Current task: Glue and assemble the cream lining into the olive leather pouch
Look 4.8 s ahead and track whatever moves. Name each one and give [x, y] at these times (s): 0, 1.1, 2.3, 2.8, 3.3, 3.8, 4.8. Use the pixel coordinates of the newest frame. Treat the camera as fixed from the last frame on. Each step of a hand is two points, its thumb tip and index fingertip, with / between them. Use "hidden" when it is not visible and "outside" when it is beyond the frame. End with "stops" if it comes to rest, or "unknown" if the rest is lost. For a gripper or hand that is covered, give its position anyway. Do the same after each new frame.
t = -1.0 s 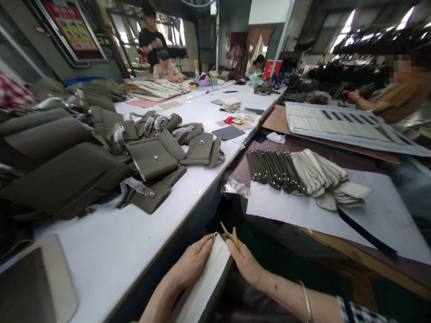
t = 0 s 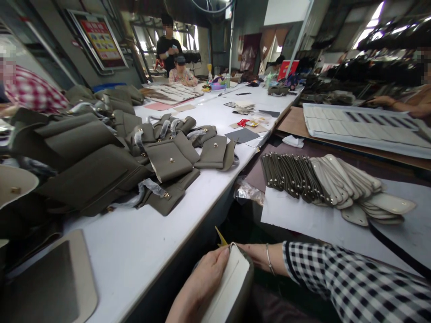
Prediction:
olive leather pouch with cream bottom insert: [230, 287] [233, 271] [235, 271] [235, 275] [235, 281] [233, 288] [224, 294]
yellow notched scraper tool: [222, 239] [238, 229] [237, 233] [239, 234] [242, 239] [249, 254] [237, 232]
left hand: [230, 249]/[238, 251] [226, 245]/[210, 228] [229, 247]/[228, 236] [230, 246]/[233, 243] [231, 249]/[233, 239] [232, 250]/[240, 247] [226, 251]/[234, 247]
right hand: [225, 250]/[224, 260] [222, 232]/[233, 226] [220, 239]/[229, 231] [221, 238]/[231, 231] [224, 238]/[233, 233] [228, 245]/[239, 243] [230, 245]/[228, 241]

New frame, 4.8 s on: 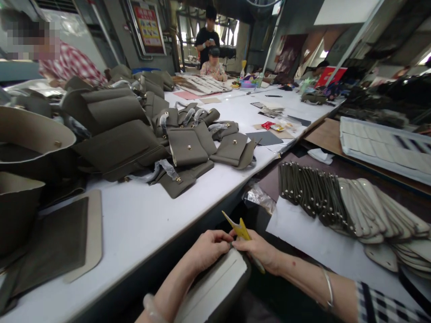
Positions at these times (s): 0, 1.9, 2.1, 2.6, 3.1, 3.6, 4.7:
olive leather pouch with cream bottom insert: [215, 289] hidden hidden [187, 312] [194, 311] outside [187, 315]
yellow notched scraper tool: [241, 232] outside outside outside outside outside outside
right hand: [231, 243]/[229, 238] outside outside outside outside outside outside

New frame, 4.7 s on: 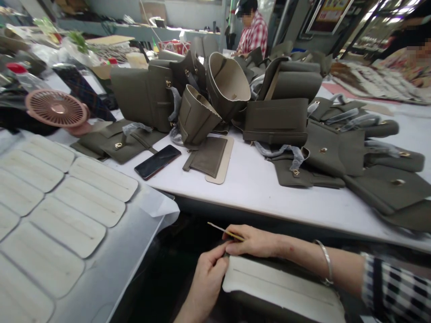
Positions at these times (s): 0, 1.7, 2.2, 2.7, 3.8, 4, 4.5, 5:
olive leather pouch with cream bottom insert: [281, 289] [280, 285] [280, 285] [280, 285] [297, 285] [300, 286] [312, 290] [302, 307]
yellow notched scraper tool: [230, 234] [226, 309] [226, 301] [226, 299] [239, 301] [240, 299] [247, 301] [261, 312]
right hand: [227, 251]/[225, 243] [227, 293]/[208, 295] [231, 283]/[209, 290] [230, 281]/[208, 292] [238, 278]/[215, 305] [239, 278]/[217, 304] [251, 286]/[224, 317] outside

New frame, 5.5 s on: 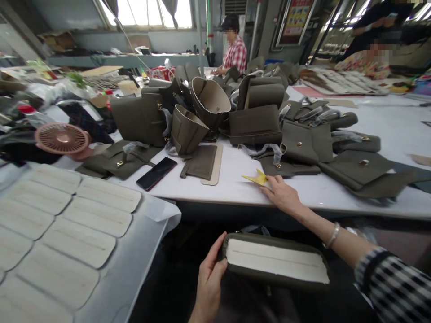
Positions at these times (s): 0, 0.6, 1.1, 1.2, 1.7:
left hand: [226, 258]/[226, 235] [225, 251]/[226, 233] [225, 249]/[228, 232] [226, 250]/[230, 232] [232, 236]/[233, 231]
right hand: [262, 187]/[264, 180] [315, 223]/[306, 222] [334, 250]/[312, 241] [335, 250]/[315, 242] [337, 253]/[321, 245]

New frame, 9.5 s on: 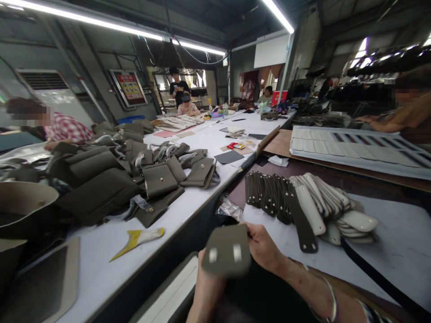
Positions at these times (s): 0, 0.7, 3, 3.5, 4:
olive base panel with metal studs: [227, 250] [142, 243] [155, 318] [158, 309] [162, 306]
cream base panel with metal studs: hidden [258, 227] [98, 252] stops
left hand: [224, 237]/[226, 247] [126, 257]/[137, 245] unknown
right hand: [235, 231]/[232, 237] [252, 226]/[253, 220] [189, 260]/[197, 268] [185, 256]/[199, 264] [187, 253]/[200, 262]

